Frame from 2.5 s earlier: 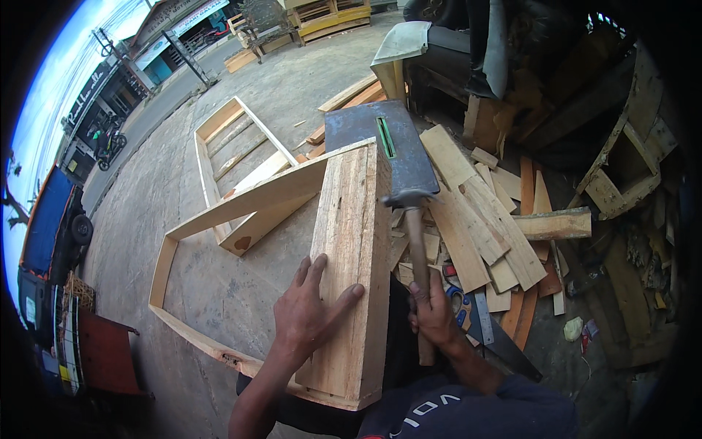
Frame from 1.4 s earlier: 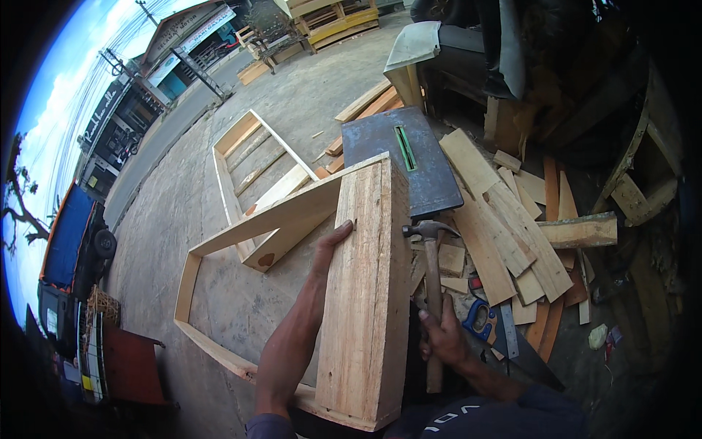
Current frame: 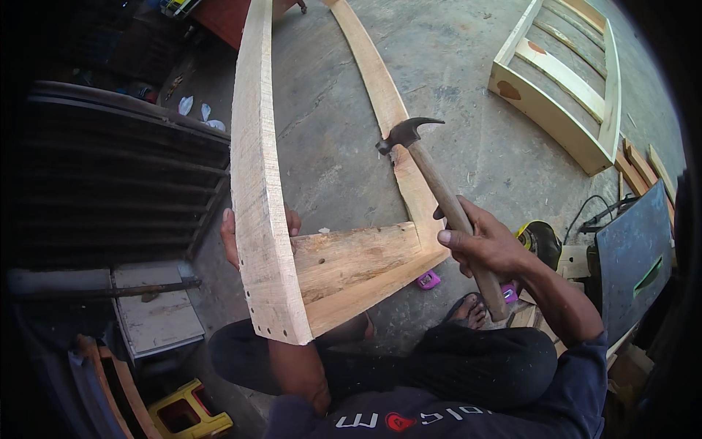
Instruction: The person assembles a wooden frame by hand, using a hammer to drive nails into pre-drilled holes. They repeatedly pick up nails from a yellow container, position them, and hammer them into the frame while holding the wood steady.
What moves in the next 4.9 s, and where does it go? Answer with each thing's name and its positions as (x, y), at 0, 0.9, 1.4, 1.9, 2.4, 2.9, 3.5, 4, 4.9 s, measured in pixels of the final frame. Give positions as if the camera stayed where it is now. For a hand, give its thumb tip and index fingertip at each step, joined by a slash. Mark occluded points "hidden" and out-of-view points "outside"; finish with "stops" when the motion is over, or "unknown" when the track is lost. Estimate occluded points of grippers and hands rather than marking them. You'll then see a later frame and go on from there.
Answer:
wooden frame with thick end beam: (329, 258) (314, 262) (318, 266) (327, 263) (331, 260) (337, 257) (509, 189) (532, 212) (531, 209)
claw hammer with wooden handle: (444, 200) (428, 198) (431, 204) (440, 204) (423, 228) (416, 258) (568, 375) (516, 383) (541, 374)
steel nail: hidden hidden hidden hidden hidden hidden (483, 280) (522, 276) (579, 268)
left hand: (226, 209)/(271, 217) (214, 218)/(255, 210) (209, 225)/(248, 197) (211, 221)/(249, 193) (217, 212)/(256, 188) (224, 208)/(270, 180) unknown
right hand: (442, 238)/(441, 224) (436, 232)/(433, 207) (434, 258)/(425, 230) (438, 258)/(427, 229) (440, 261)/(434, 226) (441, 282)/(435, 247) (531, 397)/(576, 370) (494, 420)/(527, 385) (519, 405)/(540, 383)

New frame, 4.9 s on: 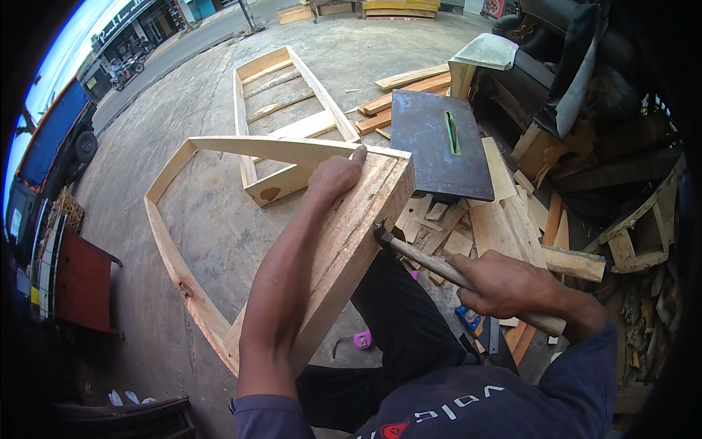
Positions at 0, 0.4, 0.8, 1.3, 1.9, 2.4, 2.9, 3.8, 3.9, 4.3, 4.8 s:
wooden frame with thick end beam: (332, 241) (329, 239) (327, 243) (327, 247) (343, 231) (343, 231) (346, 246) (333, 244) (332, 241) (316, 238) (357, 225)
claw hammer with wooden handle: (450, 272) (429, 276) (432, 271) (454, 266) (457, 291) (444, 289) (458, 268) (433, 255) (437, 258) (459, 253) (517, 242)
steel nail: (375, 224) (376, 225) (374, 228) (413, 216) hidden hidden (428, 195) (419, 194) (416, 191) (463, 166) (463, 166)
left hand: (362, 150)/(343, 171) (360, 147)/(341, 172) (357, 151)/(340, 174) (349, 147)/(335, 155) (409, 254)/(426, 241) (418, 253)/(420, 254) (395, 197)/(400, 193) (391, 195)/(397, 189) (393, 190)/(400, 174) (307, 210)/(283, 247) (349, 191)/(325, 235)
right hand: (467, 296)/(462, 273) (447, 306)/(441, 275) (453, 300)/(442, 270) (464, 293)/(463, 263) (464, 314)/(460, 288) (447, 306)/(450, 278) (456, 292)/(460, 265) (431, 275)/(426, 273) (427, 281)/(422, 281) (457, 274)/(449, 273) (499, 254)/(484, 247)

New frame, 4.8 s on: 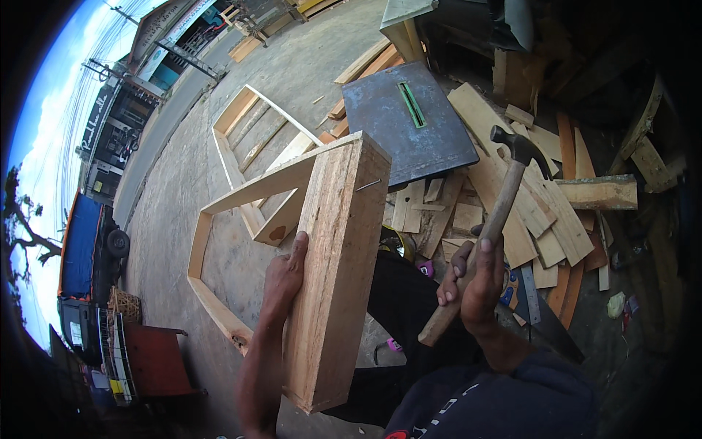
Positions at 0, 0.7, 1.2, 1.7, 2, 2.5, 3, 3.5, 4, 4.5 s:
wooden frame with thick end beam: (324, 258) (339, 247) (338, 242) (342, 241) (340, 240) (344, 245) (337, 253) (331, 275) stops
claw hammer with wooden handle: (496, 219) (429, 232) (519, 207) (434, 232) (475, 202) (433, 232) (495, 214) (458, 227) (468, 236) (463, 248)
steel nail: hidden hidden hidden hidden hidden hidden hidden hidden (366, 248) (383, 236)
left hand: (301, 232)/(307, 271) (307, 225)/(317, 262) (312, 222)/(318, 255) (314, 218)/(320, 257) (318, 218)/(324, 248) (322, 216)/(326, 253) (326, 218)/(333, 251) (295, 224)/(298, 232) (384, 232)/(366, 215) (389, 224)/(381, 210)
right hand: (474, 243)/(457, 238) (449, 242)/(445, 242) (485, 235)/(468, 235) (437, 249)/(435, 253) (464, 230)/(456, 229) (433, 243)/(431, 247) (478, 229)/(464, 231) (452, 248)/(449, 249) (459, 258)/(457, 260) (452, 274)/(454, 273)

